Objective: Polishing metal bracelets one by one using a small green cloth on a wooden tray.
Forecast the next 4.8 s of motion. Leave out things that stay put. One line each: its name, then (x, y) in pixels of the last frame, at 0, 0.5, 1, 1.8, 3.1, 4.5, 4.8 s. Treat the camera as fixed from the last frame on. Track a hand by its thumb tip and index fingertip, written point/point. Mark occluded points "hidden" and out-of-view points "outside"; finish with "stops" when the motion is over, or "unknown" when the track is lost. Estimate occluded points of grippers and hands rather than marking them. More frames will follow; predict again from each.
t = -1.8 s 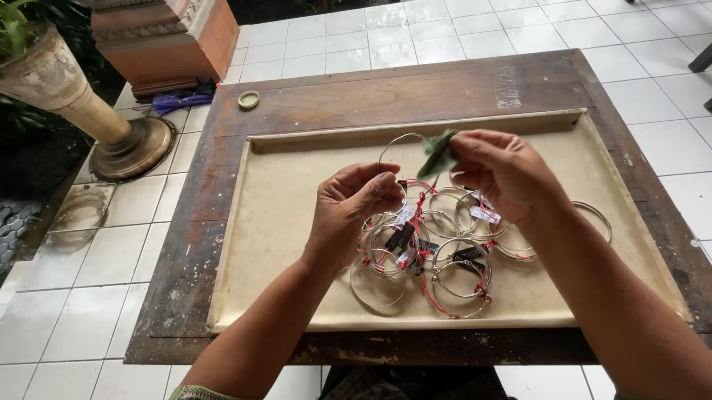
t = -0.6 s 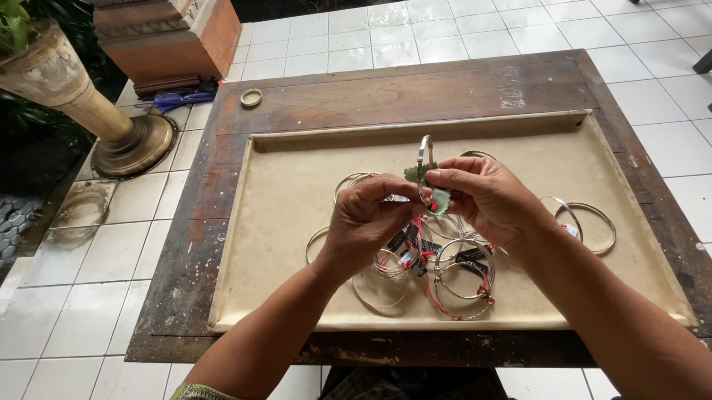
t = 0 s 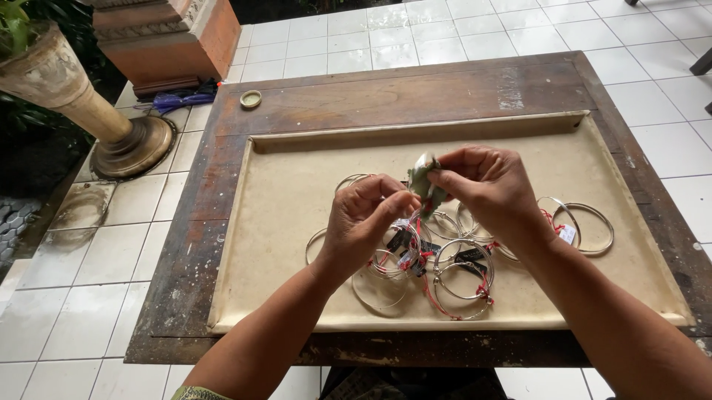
small green polishing cloth: (425, 181) (435, 169) (423, 183) (420, 180) (423, 178) (407, 195) (406, 192)
silver bracelet with red string: (423, 183) (421, 188) (421, 194) (432, 187) (427, 185) (392, 183) (390, 186)
left hand: (412, 195)/(415, 207) (404, 189)/(411, 189) (415, 205)/(420, 207) (423, 214)/(433, 222) (419, 210)/(428, 201) (372, 159)/(383, 147) (396, 178)/(397, 169)
right hand: (425, 177)/(421, 167) (438, 167)/(428, 152) (430, 175)/(414, 167) (428, 175)/(419, 167) (428, 176)/(420, 167) (404, 198)/(405, 188) (403, 197)/(400, 190)

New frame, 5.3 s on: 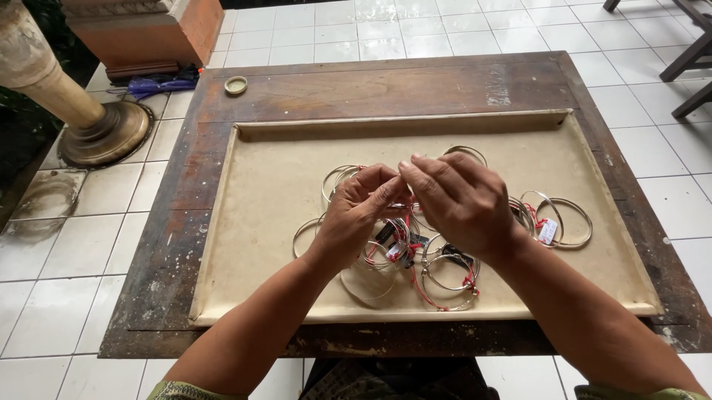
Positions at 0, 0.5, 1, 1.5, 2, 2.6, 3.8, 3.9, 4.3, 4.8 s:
small green polishing cloth: (409, 167) (421, 153) (417, 162) (416, 162) (415, 156) (402, 199) (468, 135) (458, 140) (478, 132) (471, 146)
silver bracelet with red string: (405, 187) (419, 175) (424, 171) (420, 178) (424, 163) (390, 144) hidden hidden hidden hidden
tied bunch of silver bangles: (370, 273) (370, 273) (370, 273) (370, 273) (370, 273) (370, 273) (397, 174) (396, 170) (374, 165) (377, 161)
silver bangle with black tag: hidden hidden hidden hidden hidden hidden (446, 163) (438, 167) (457, 154) (461, 167)
left hand: (402, 179)/(412, 190) (410, 188)/(417, 200) (406, 194)/(409, 210) (412, 198)/(420, 203) (409, 192)/(416, 200) (378, 165)/(384, 170) (378, 171)/(405, 166) (390, 173)/(414, 174) (362, 155)/(376, 157) (374, 166)/(392, 159)
right hand: (410, 174)/(396, 171) (430, 150)/(415, 146) (425, 156)/(419, 148) (429, 156)/(417, 152) (427, 149)/(419, 139) (406, 191)/(398, 182) (440, 151)/(445, 135) (434, 156)/(437, 141) (462, 139)/(460, 132) (466, 146)/(453, 139)

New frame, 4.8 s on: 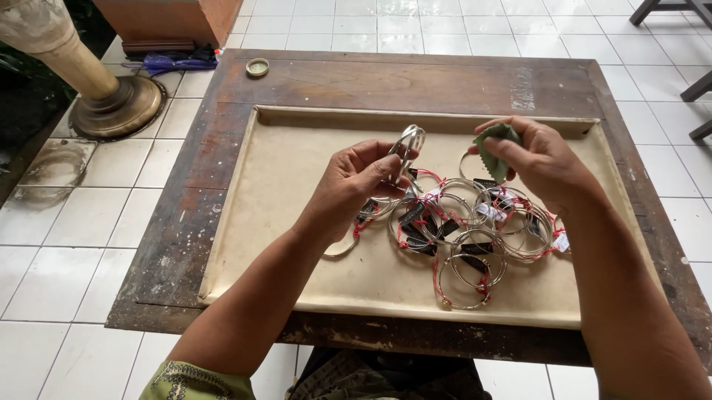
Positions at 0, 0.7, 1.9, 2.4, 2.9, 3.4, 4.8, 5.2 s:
small green polishing cloth: (495, 148) (466, 147) (415, 169) (435, 159) (452, 144) (472, 129) (449, 148) (444, 158)
tied bunch of silver bangles: (405, 153) (431, 182) (406, 154) (429, 159) (436, 168) (428, 161) (446, 170) (442, 197)
left hand: (398, 159)/(417, 154) (436, 201)/(437, 193) (392, 135)/(403, 110) (426, 141)/(436, 129) (406, 146)/(414, 164) (422, 167)/(428, 165) (440, 194)/(440, 201) (442, 196)/(441, 209)
right hand: (490, 147)/(477, 138) (459, 143)/(460, 130) (419, 181)/(407, 170) (429, 172)/(417, 171) (450, 153)/(440, 151) (484, 127)/(472, 121) (447, 156)/(452, 137) (450, 182)/(426, 164)

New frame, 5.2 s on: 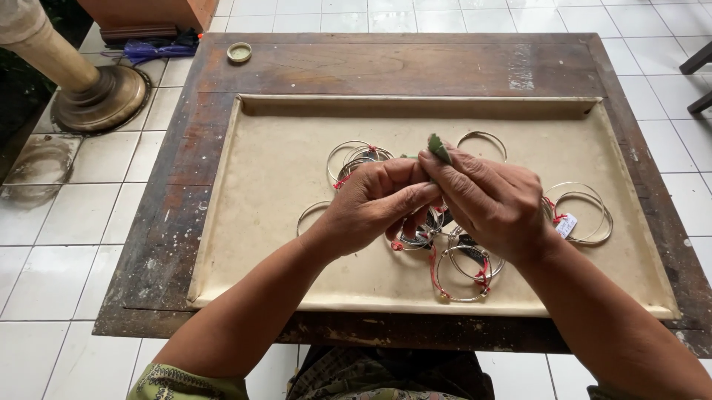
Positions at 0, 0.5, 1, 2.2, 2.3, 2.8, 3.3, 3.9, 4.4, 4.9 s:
small green polishing cloth: (437, 149) (427, 148) (428, 148) (433, 142) (432, 140) (424, 151) (432, 153) (429, 154) (433, 145) (414, 162)
tied bunch of silver bangles: (436, 191) (462, 177) (436, 189) (453, 168) (447, 169) (456, 174) (439, 187) (434, 185) (446, 170) (452, 186)
left hand: (436, 191)/(435, 204) (446, 215)/(448, 218) (441, 185)/(441, 197) (447, 200)/(443, 207) (442, 190)/(441, 203) (449, 208)/(441, 212) (431, 183)/(430, 193) (438, 199)/(432, 195) (443, 204)/(433, 197) (450, 230)/(442, 222)
right hand: (444, 174)/(418, 156) (433, 146)/(422, 138) (446, 169)/(422, 157) (450, 141)/(439, 128) (453, 144)/(436, 130) (436, 146)/(429, 133) (446, 170)/(433, 157) (443, 164)/(429, 167) (455, 144)/(448, 137) (427, 163)/(417, 157)

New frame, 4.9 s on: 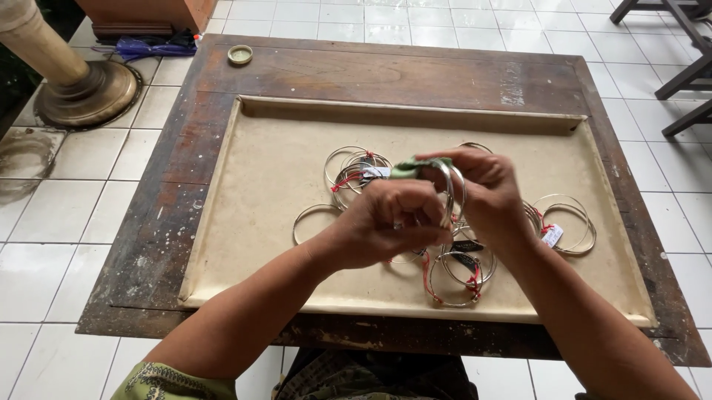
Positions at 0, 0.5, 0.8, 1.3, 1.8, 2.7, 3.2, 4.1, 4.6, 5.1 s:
small green polishing cloth: (414, 168) (434, 150) (431, 151) (436, 156) (485, 121) (430, 159) (416, 174) (440, 152) (459, 133) (454, 144)
tied bunch of silver bangles: (451, 191) (441, 178) (431, 178) (441, 182) (414, 152) (416, 134) (399, 154) (406, 155) (443, 165) (446, 171)
left hand: (448, 234)/(441, 226) (446, 210)/(447, 206) (438, 201)/(437, 201) (450, 230)/(449, 227) (403, 165)/(424, 175) (384, 130)/(390, 105) (416, 155)/(414, 118) (380, 133)/(392, 128) (439, 188)/(442, 184) (451, 212)/(452, 209)
right hand: (427, 169)/(417, 163) (452, 148)/(443, 143) (451, 159)/(435, 158) (431, 159)/(426, 146) (498, 128)/(497, 108) (427, 171)/(425, 160) (407, 185)/(403, 181) (438, 165)/(434, 154) (460, 140)/(451, 129) (445, 147)/(443, 135)

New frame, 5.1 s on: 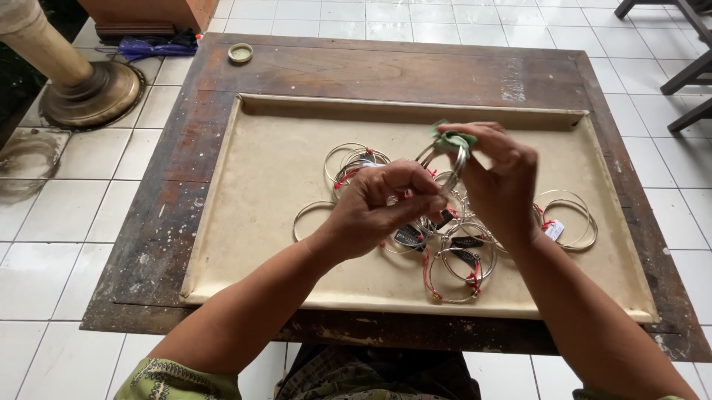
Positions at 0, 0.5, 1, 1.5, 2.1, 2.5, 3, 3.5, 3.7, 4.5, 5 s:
small green polishing cloth: (453, 140) (457, 134) (436, 156) (445, 136) (451, 136) (435, 147) (467, 121) (472, 134) (466, 138) (457, 131) (428, 176)
tied bunch of silver bangles: (445, 167) (450, 159) (432, 189) (440, 166) (442, 160) (436, 166) (400, 122) (416, 142) (422, 148) (405, 156) (417, 178)
left hand: (449, 207)/(451, 205) (442, 189)/(444, 191) (433, 189)/(436, 192) (437, 203)/(440, 202) (426, 184)/(436, 192) (444, 201)/(441, 197) (381, 133)/(399, 136) (377, 132)/(392, 140) (389, 136)/(397, 142) (416, 165)/(415, 164) (419, 178)/(411, 200)
right hand: (444, 143)/(442, 131) (445, 137)/(450, 124) (444, 153)/(430, 156) (443, 145)/(436, 132) (438, 144)/(436, 130) (423, 157)/(422, 140) (472, 122)/(461, 117) (470, 131)/(461, 122) (462, 135)/(457, 134) (458, 144)/(449, 104) (436, 152)/(430, 151)

